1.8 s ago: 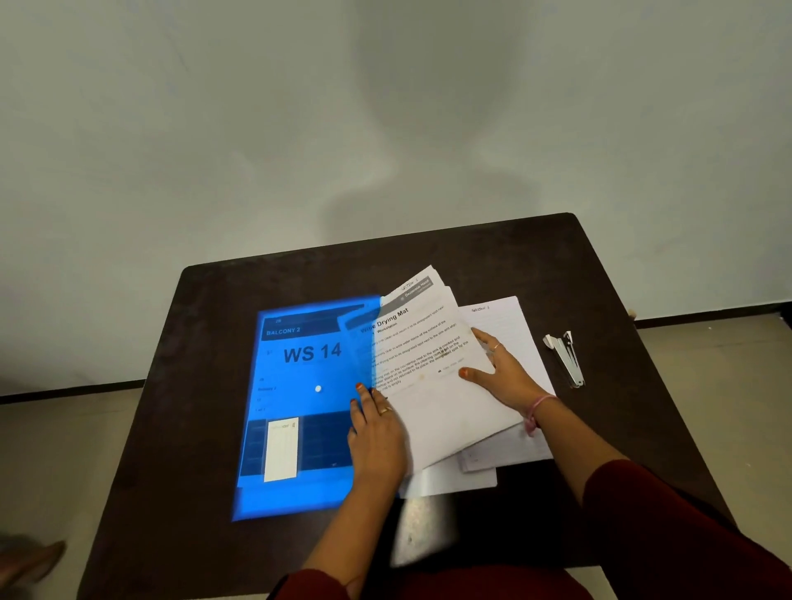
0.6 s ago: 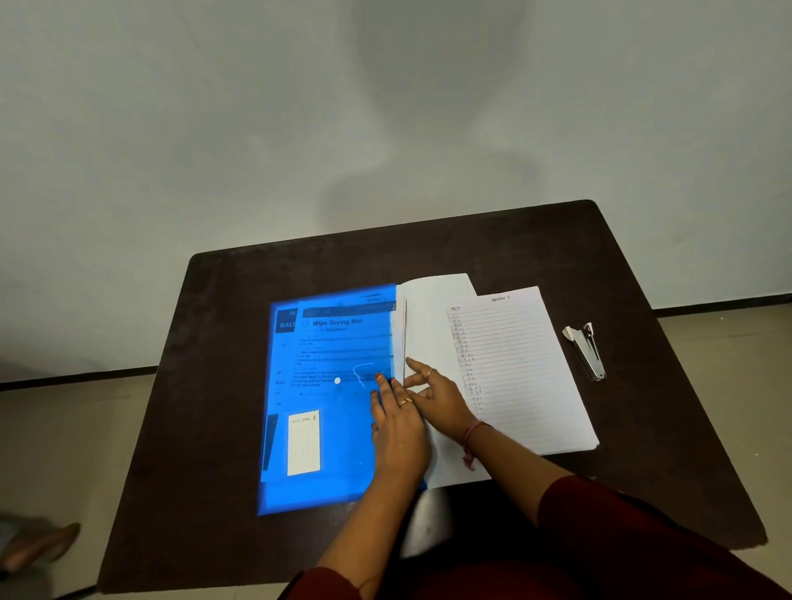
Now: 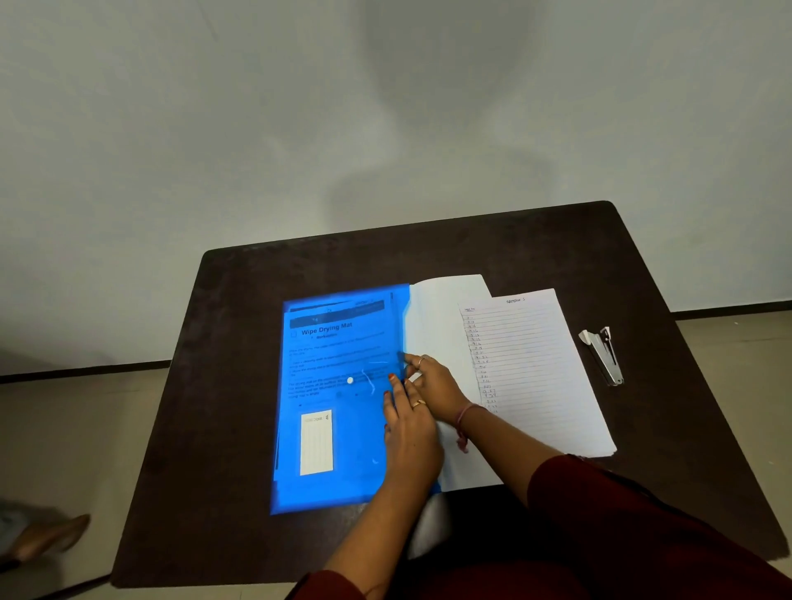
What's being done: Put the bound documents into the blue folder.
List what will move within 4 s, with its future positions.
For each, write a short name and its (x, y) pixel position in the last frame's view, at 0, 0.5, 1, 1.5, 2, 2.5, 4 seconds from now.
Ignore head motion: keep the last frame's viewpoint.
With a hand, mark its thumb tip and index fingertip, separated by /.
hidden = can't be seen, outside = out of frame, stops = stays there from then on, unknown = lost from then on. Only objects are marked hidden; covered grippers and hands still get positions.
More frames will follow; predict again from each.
stapled lined sheets with margin notes: (535, 374) (535, 374) (535, 374) (543, 369) (553, 363) (564, 371) (547, 393)
left hand: (418, 426)/(401, 374) (427, 425)/(404, 374) (445, 432)/(449, 410) (479, 408)/(470, 388) (493, 404)/(479, 384) (497, 384)/(474, 362) (442, 360)/(408, 340)
right hand: (406, 375)/(400, 353) (410, 375)/(403, 364) (501, 388)/(495, 379) (569, 383)/(583, 369) (581, 376)/(586, 367) (596, 386)/(597, 379) (562, 407)/(571, 385)

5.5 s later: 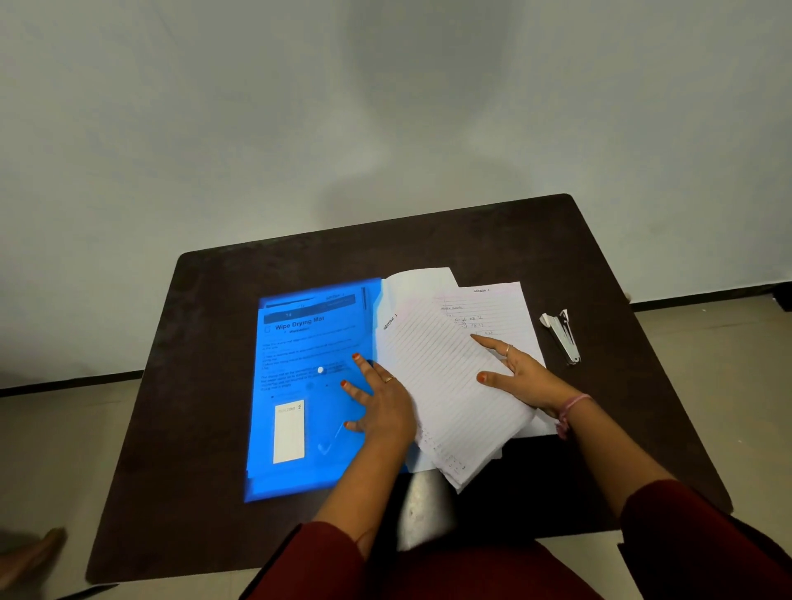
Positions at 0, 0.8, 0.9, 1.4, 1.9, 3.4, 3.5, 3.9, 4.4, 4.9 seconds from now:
stapled lined sheets with margin notes: (452, 388) (403, 347) (389, 357) (402, 339) (373, 360) (313, 381) stops
stapled handwritten pages: (497, 328) (497, 328) (497, 328) (497, 328) (497, 328) (497, 328) (497, 328) (492, 349) (499, 343) (491, 335)
right hand: (476, 375)/(470, 337) (431, 355)/(443, 322) (423, 363)/(431, 330) (431, 347)/(446, 320) (413, 384)/(417, 347) (392, 376)/(383, 366) (412, 370)/(407, 359) (536, 351)/(538, 338) (506, 380)/(549, 362) (515, 366)/(533, 364)

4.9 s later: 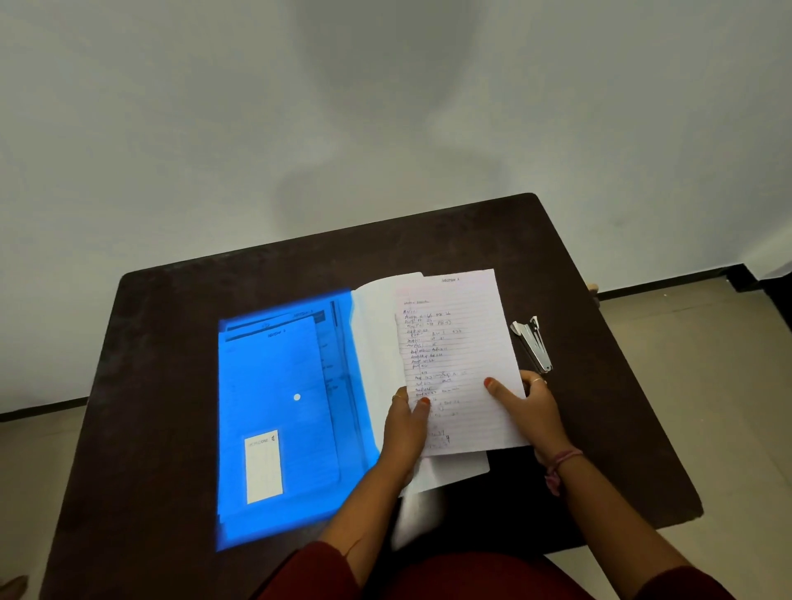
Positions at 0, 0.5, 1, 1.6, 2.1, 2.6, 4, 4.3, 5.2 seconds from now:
stapled handwritten pages: (458, 361) (453, 389) (437, 397) (427, 401) (389, 392) (347, 379) (281, 414) (276, 418) hidden
left hand: (424, 397)/(424, 385) (383, 412)/(315, 387) (365, 425)/(343, 394) (358, 436)/(343, 391) (354, 436)/(335, 390) (357, 447)/(337, 396) (384, 447)/(366, 399) (335, 446)/(307, 406) (295, 470)/(254, 426)
right hand: (487, 382)/(506, 376) (487, 403)/(496, 384) (473, 411)/(482, 379) (475, 409)/(472, 369) (433, 382)/(424, 341) (380, 382)/(388, 343) (384, 420)/(376, 411) (453, 413)/(459, 388) (416, 367)/(413, 360)

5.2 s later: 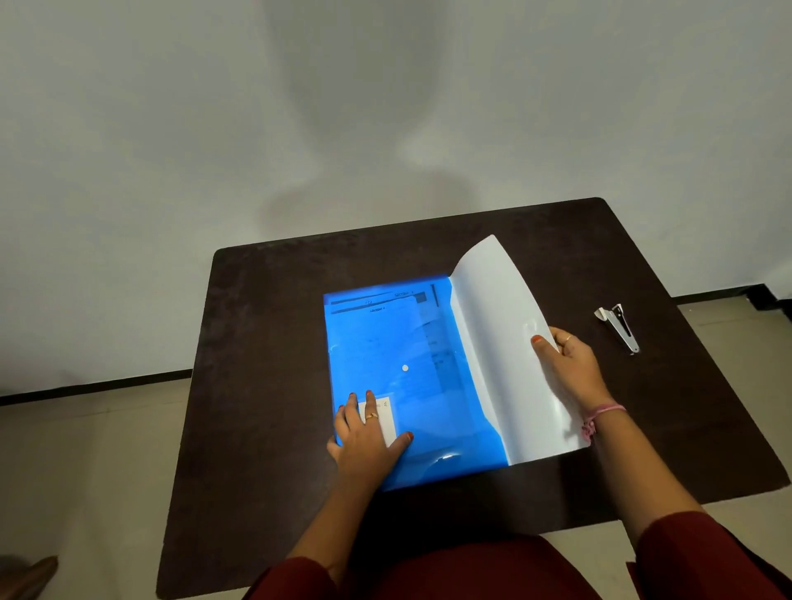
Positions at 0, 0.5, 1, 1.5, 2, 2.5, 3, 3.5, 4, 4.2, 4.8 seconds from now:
blue plastic folder with white flap: (421, 375) (406, 375) (403, 375) (404, 373) (405, 374) (403, 374) (403, 374) (402, 375) (404, 378) (405, 378) (418, 366)
left hand: (411, 429)/(366, 388) (411, 412)/(386, 368) (410, 405)/(388, 355) (410, 405)/(390, 357) (411, 404)/(389, 358) (411, 405)/(388, 358) (409, 403)/(388, 357) (402, 404)/(395, 360) (406, 401)/(396, 365) (417, 407)/(410, 381) (445, 407)/(428, 376)
right hand: (536, 335)/(529, 331) (432, 355)/(426, 348) (416, 362)/(413, 365) (408, 370)/(402, 368) (406, 381)/(401, 364) (400, 369)/(404, 370) (405, 390)/(404, 373) (390, 428)/(404, 378) (391, 444)/(407, 392) (402, 435)/(412, 389) (562, 355)/(578, 325)

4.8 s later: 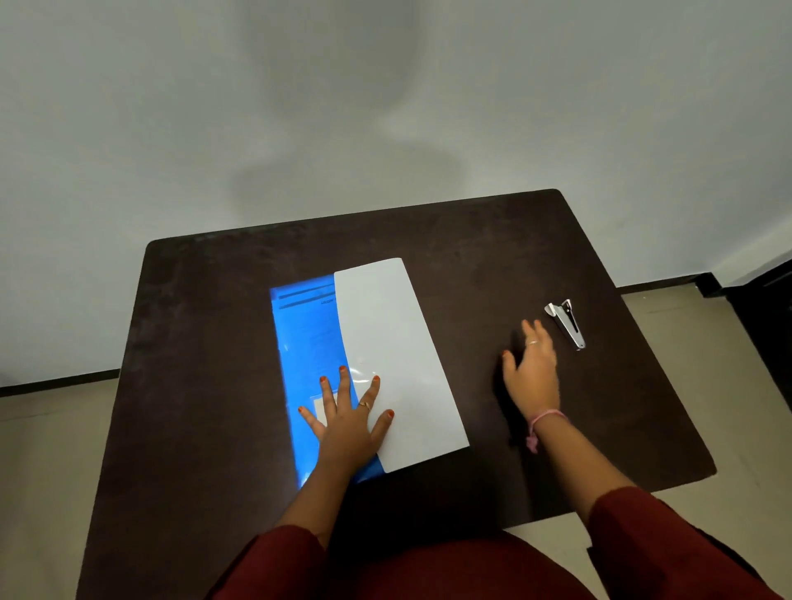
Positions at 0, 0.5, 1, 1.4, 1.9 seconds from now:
blue plastic folder with white flap: (365, 366) (389, 342) (399, 330) stops
small metal stapler: (567, 323) (566, 320) (518, 325) (491, 329) (489, 319)
left hand: (391, 409)/(376, 376) (415, 386)/(400, 353) (429, 373)/(409, 342) (429, 372)/(394, 334) (424, 379)/(392, 337)
right hand: (509, 353)/(526, 322) (565, 331)/(581, 307) (521, 333)/(529, 310) (493, 339)/(501, 315) (487, 330)/(499, 306)

